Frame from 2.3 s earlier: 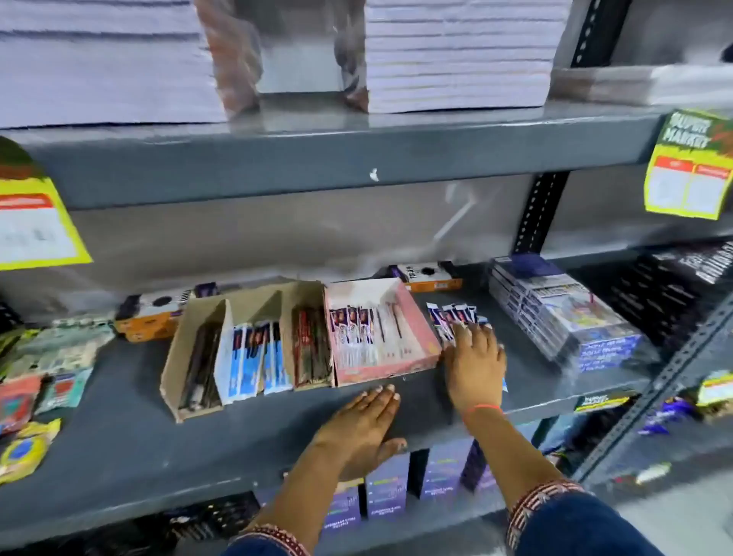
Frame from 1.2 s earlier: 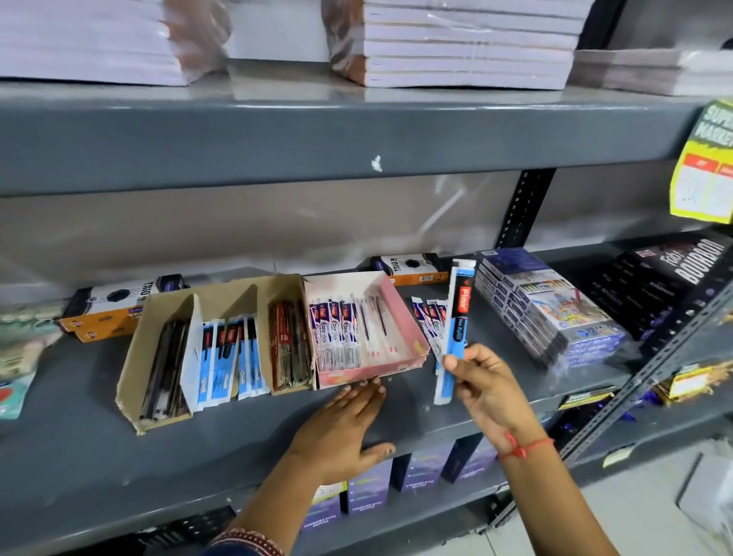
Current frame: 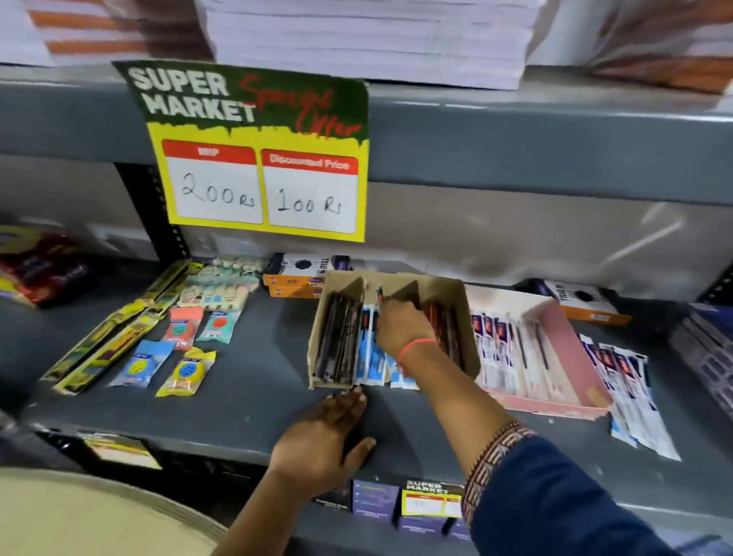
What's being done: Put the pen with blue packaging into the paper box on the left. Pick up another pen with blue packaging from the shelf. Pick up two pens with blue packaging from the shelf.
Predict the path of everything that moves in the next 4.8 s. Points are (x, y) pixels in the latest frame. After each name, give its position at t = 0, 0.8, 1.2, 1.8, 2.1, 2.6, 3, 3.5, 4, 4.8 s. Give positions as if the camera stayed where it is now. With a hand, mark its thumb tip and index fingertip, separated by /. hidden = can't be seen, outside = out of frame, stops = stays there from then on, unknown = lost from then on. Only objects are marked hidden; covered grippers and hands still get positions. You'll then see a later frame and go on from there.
pen in blue packaging: (377, 330) (396, 347) hidden hidden hidden hidden hidden hidden hidden hidden
pen in blue packaging: hidden hidden (650, 384) (628, 384) (670, 368) (652, 390) (575, 386) (388, 338) (379, 348) hidden
left hand: (367, 459)/(360, 410) (374, 441)/(365, 403) (506, 470)/(498, 413) (511, 464)/(508, 410) (512, 462)/(509, 410) (511, 465)/(504, 410) (483, 451)/(477, 408) (375, 424)/(370, 387) (368, 446)/(368, 417) (488, 430)/(457, 425)
right hand: (392, 321)/(387, 317) (485, 306)/(479, 308) (656, 405)/(663, 403) (636, 399)/(639, 397) (675, 378)/(665, 370) (639, 398)/(655, 397) (566, 391)/(581, 390) (400, 325)/(393, 326) (397, 314)/(391, 314) (625, 388)/(625, 386)

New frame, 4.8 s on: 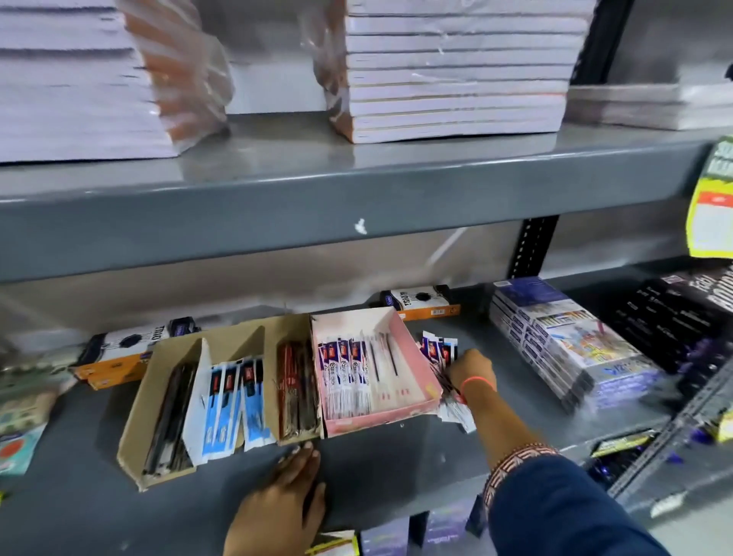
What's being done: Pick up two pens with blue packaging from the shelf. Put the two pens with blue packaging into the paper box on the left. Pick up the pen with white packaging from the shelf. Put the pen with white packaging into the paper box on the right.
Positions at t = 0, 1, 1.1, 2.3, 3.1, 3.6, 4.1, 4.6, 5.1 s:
two pens in blue packaging: (450, 360) (473, 341) (483, 312) (294, 398) (210, 408) (224, 409) hidden hidden hidden
pen in white packaging: (454, 399) (454, 399) (454, 399) (454, 399) (454, 399) (461, 395) (467, 391) (436, 375) (406, 358)
left hand: (326, 465)/(316, 465) (320, 512)/(316, 472) (320, 508)/(315, 471) (269, 493)/(265, 449) (184, 534)/(191, 507) (235, 540)/(218, 513) (384, 492)/(352, 488) (385, 488)/(352, 431) (382, 497)/(351, 433)
right hand: (457, 371)/(461, 368) (468, 341)/(473, 342) (477, 308)/(478, 308) (309, 398)/(304, 382) (231, 373)/(233, 372) (406, 335)/(408, 341) (465, 395)/(467, 389) (428, 406)/(444, 412) (403, 382)/(411, 380)

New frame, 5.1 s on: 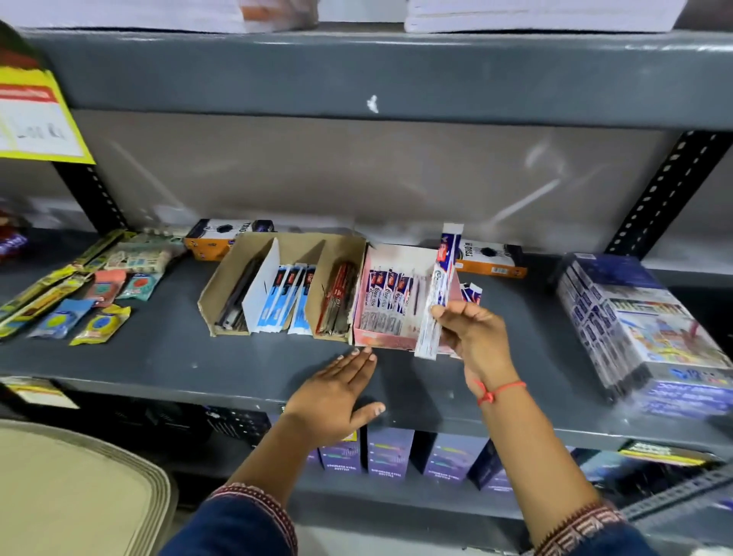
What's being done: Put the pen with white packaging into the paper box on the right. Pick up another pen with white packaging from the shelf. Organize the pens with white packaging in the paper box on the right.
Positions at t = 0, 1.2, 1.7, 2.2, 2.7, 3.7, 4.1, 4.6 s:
pen in white packaging: (439, 291) (391, 302) hidden hidden hidden hidden hidden hidden
pen in white packaging: (472, 304) (482, 336) (497, 283) (434, 271) (392, 298) (397, 300) hidden hidden
pen in white packaging: (472, 301) (472, 301) (472, 301) (472, 301) (472, 301) (483, 331) (496, 275) (428, 273)
right hand: (430, 314)/(436, 311) (479, 334)/(493, 349) (491, 317)/(495, 312) (437, 302)/(443, 299) (386, 313)/(393, 311) (487, 334)/(489, 338) (487, 289)/(500, 280) (427, 288)/(433, 276)

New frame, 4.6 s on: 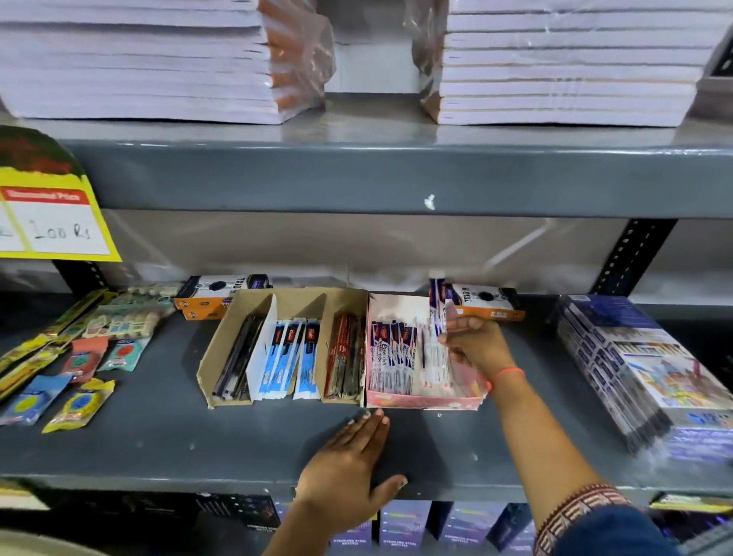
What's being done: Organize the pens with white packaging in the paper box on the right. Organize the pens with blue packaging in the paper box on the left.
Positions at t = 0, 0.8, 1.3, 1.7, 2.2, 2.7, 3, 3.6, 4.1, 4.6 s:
pen in white packaging: (438, 327) (433, 346) (436, 353) (440, 352) (444, 351) (444, 351) (444, 351) hidden hidden hidden
left hand: (404, 475)/(388, 407) (404, 473)/(388, 406) (405, 474)/(389, 406) (406, 473)/(390, 406) (406, 474)/(389, 406) (406, 473)/(391, 406) (406, 474)/(390, 405) (308, 474)/(295, 421) (265, 492)/(252, 439) (263, 480)/(253, 431)
right hand: (437, 341)/(443, 330) (427, 357)/(437, 344) (448, 354)/(445, 352) (457, 357)/(445, 341) (390, 381)/(387, 345) (394, 377)/(412, 342) (377, 366)/(392, 335) (286, 375)/(290, 334) (270, 377)/(288, 347) (275, 367)/(298, 339)

